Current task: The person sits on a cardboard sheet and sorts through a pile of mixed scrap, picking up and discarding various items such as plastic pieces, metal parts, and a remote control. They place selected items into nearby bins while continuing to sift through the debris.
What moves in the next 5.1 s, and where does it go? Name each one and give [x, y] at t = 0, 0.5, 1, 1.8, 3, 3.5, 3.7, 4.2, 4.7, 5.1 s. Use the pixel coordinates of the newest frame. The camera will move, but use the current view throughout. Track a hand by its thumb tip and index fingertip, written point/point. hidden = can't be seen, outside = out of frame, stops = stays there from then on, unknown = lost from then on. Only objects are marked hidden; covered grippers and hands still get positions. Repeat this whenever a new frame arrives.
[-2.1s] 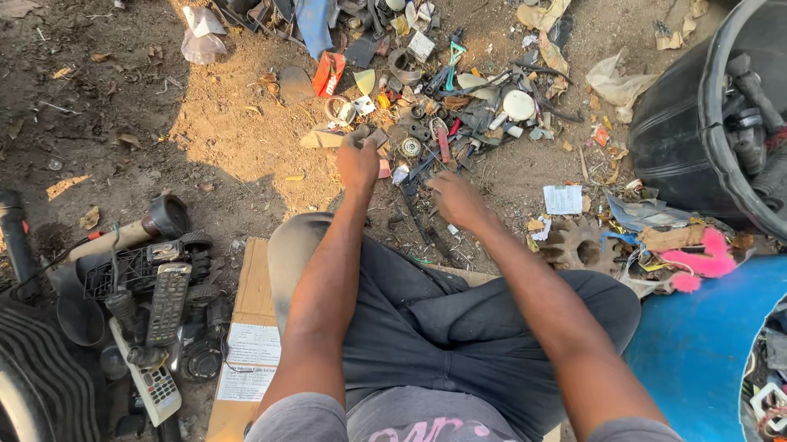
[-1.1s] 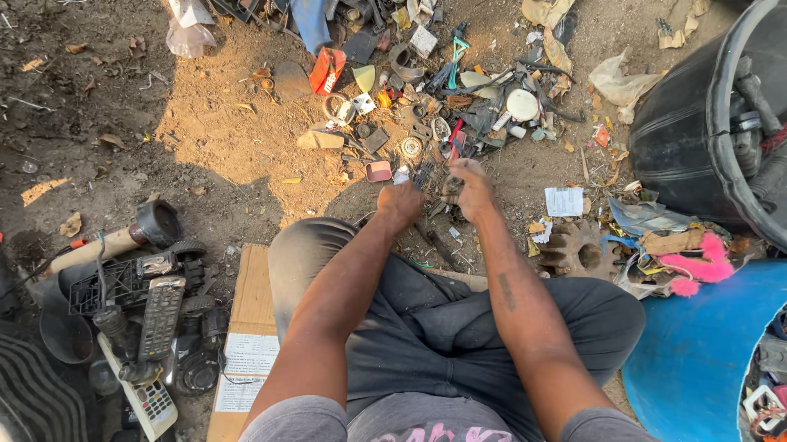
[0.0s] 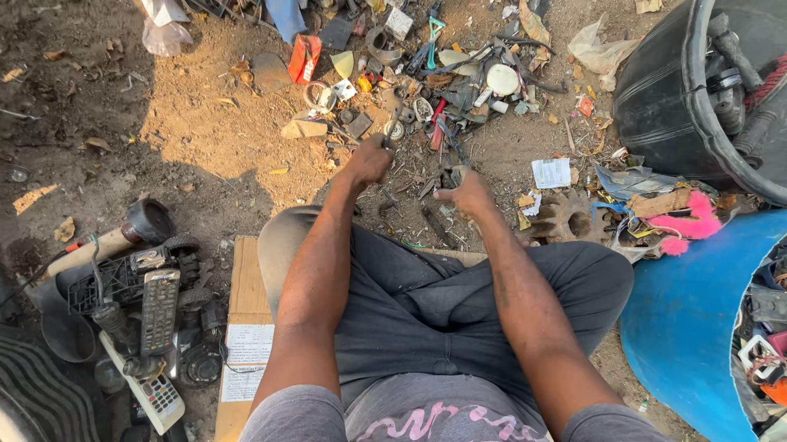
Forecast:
round cream and metal disc: [393, 129] [393, 129] [393, 129] [393, 129] [457, 166] [458, 168] [456, 159] [463, 166] [456, 164] [454, 161]
small pink block: [366, 155] [366, 155] [366, 155] hidden hidden [461, 179] [461, 172] [471, 183] [459, 178] hidden
left hand: [391, 155]/[396, 153] [419, 184]/[419, 177] [428, 184]/[421, 181] [360, 139]/[348, 140] [402, 125]/[394, 116] [389, 103]/[393, 89] [412, 114]/[409, 118] [359, 117]/[350, 104] [359, 102]/[354, 108] [418, 138]/[432, 155]
right hand: [437, 197]/[452, 176] [446, 166]/[449, 163] [733, 310]/[783, 292] [578, 137]/[591, 125] [442, 168]/[439, 156] [459, 141]/[440, 151] [463, 134]/[440, 145] [453, 152]/[450, 147] [440, 154]/[438, 148] [431, 157]/[434, 162]

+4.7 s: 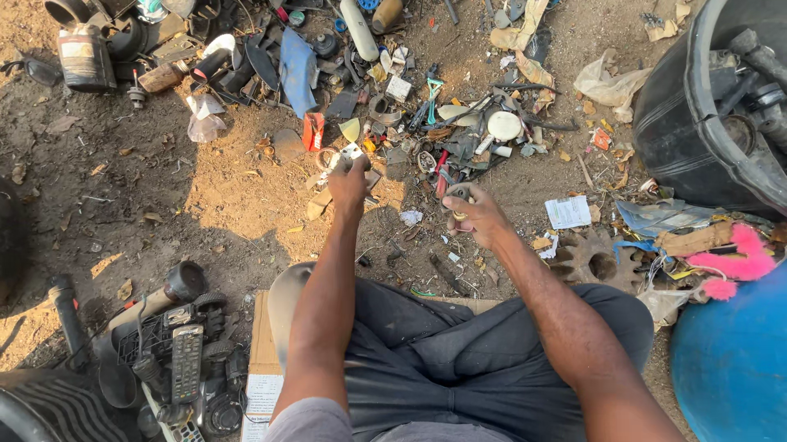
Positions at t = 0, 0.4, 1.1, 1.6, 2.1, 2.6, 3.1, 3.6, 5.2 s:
round cream and metal disc: [460, 212] [454, 208] [612, 192] [619, 186] hidden hidden hidden hidden hidden
crushed red carton: [312, 130] [312, 130] [312, 130] [312, 130] [312, 130] [312, 130] [312, 130] [332, 112] [347, 114]
left hand: [368, 161]/[366, 166] [424, 189]/[440, 204] [619, 30]/[594, 43] [318, 181]/[320, 179] [376, 189]/[363, 176] [395, 193]/[395, 198] [409, 195]/[401, 191] [345, 168]/[343, 155] [356, 172]/[351, 170]
right hand: [445, 203]/[446, 196] [436, 207]/[442, 210] [648, 179]/[643, 178] [694, 183]/[628, 170] [730, 289]/[767, 279] [425, 207]/[421, 203] [421, 204]/[419, 200] [423, 206]/[421, 206] [712, 295]/[764, 279]

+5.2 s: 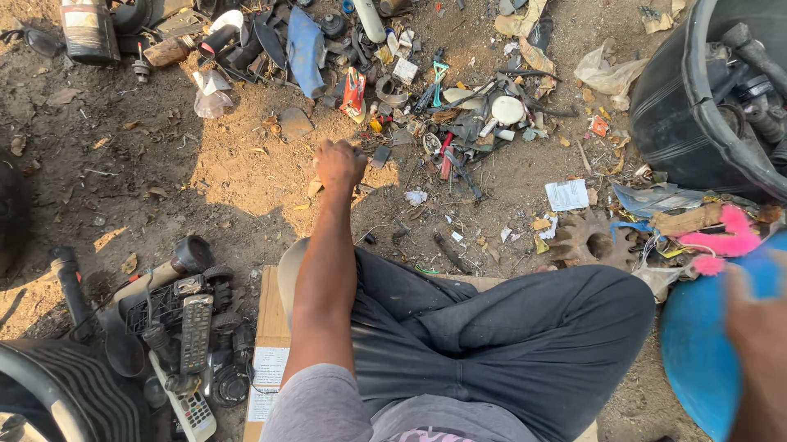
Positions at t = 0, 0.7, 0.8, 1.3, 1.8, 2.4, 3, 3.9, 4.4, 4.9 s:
flat rounded grey plate: [294, 123] [294, 123] [294, 123] [294, 123] [294, 123] [294, 123] [294, 123] [327, 131] [316, 176] [314, 145]
left hand: [361, 153]/[356, 151] [380, 174]/[378, 171] [377, 165]/[379, 163] [417, 158]/[422, 171] [399, 162]/[401, 165] [402, 181]/[364, 165] [298, 125]/[276, 125] [331, 130]/[315, 138] [315, 183]/[317, 190] [319, 161]/[322, 172]
right hand: [704, 267]/[752, 251] [471, 195]/[469, 186] [401, 243]/[391, 226] [432, 203]/[433, 190] [439, 187]/[428, 189] [638, 218]/[662, 221] [470, 234]/[475, 210] [440, 241]/[443, 225] [341, 164]/[350, 168] [421, 149]/[428, 139]

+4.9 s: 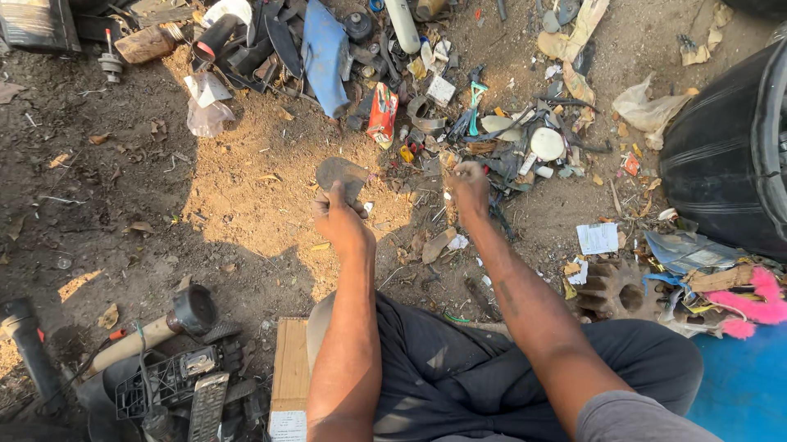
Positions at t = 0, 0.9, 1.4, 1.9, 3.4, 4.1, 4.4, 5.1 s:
flat rounded grey plate: [341, 178] [357, 173] [363, 170] [360, 169] [299, 171] [512, 246] [490, 255] hidden
translucent grey plastic piece: hidden hidden [425, 158] [448, 162] outside hidden hidden hidden
left hand: [335, 185]/[338, 198] [349, 177]/[349, 190] [359, 174]/[358, 187] [354, 171]/[354, 183] [305, 165]/[308, 176] [418, 182]/[449, 192] [439, 206]/[458, 198] [425, 204]/[425, 200]
right hand: [447, 174]/[455, 163] [435, 179]/[435, 151] [452, 182]/[455, 178] [437, 157]/[439, 150] outside [500, 240]/[497, 222] [490, 243]/[478, 235] outside

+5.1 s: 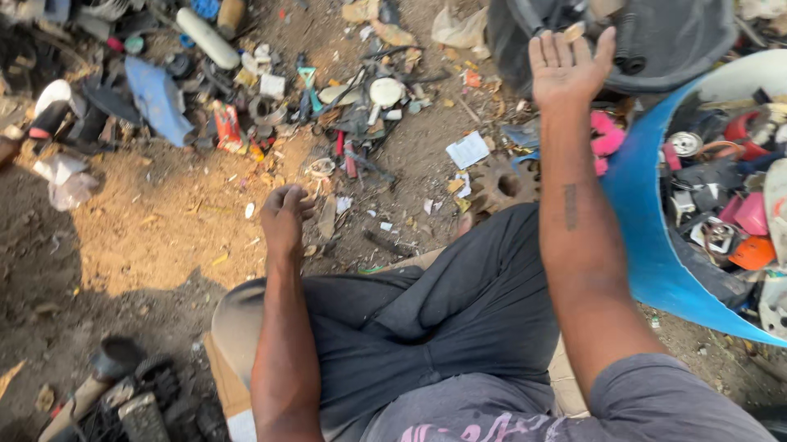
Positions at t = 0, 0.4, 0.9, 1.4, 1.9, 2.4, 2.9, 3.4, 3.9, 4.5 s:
tan wedge-shaped scrap: [327, 217] [327, 217] [373, 203] [371, 222] [368, 243] stops
curved black strip: [386, 243] [379, 228] hidden hidden hidden hidden hidden hidden hidden hidden
left hand: [294, 184]/[298, 183] [285, 182]/[290, 188] [378, 224]/[372, 218] [320, 193]/[311, 193] [317, 176]/[320, 185] [320, 173]/[321, 182] [308, 163]/[304, 163] [288, 182]/[274, 182] [295, 186]/[294, 196] [282, 193]/[288, 204]
right hand: [588, 25]/[558, 25] [388, 242]/[397, 238] [434, 168]/[444, 148] [371, 197]/[373, 196] [342, 180]/[356, 188] [330, 192]/[340, 187] [324, 160]/[326, 157] [349, 164]/[346, 157] [333, 159]/[337, 161] [348, 139]/[343, 144]

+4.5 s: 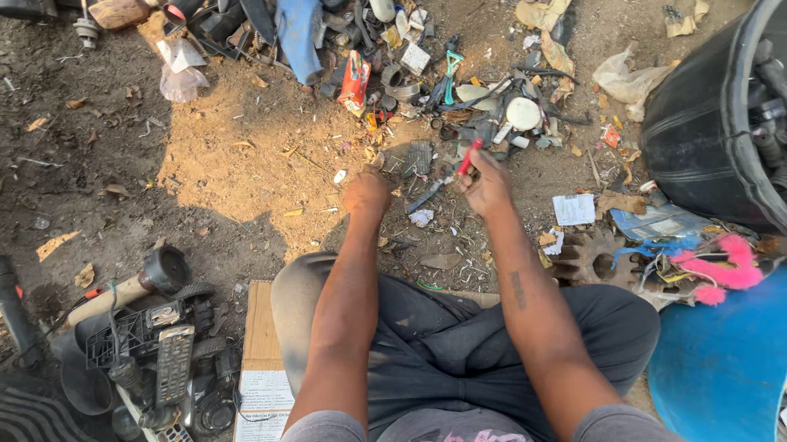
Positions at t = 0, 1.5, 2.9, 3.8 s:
dark ribbed plastic piece: [417, 157] [417, 157] [417, 157] [394, 164]
left hand: [371, 166]/[370, 177] [452, 189]/[459, 198] [424, 180]/[418, 184] [397, 168]/[390, 166]
right hand: [467, 148]/[458, 148] [455, 202]/[436, 204] [761, 327]/outside [456, 145]/[476, 126]

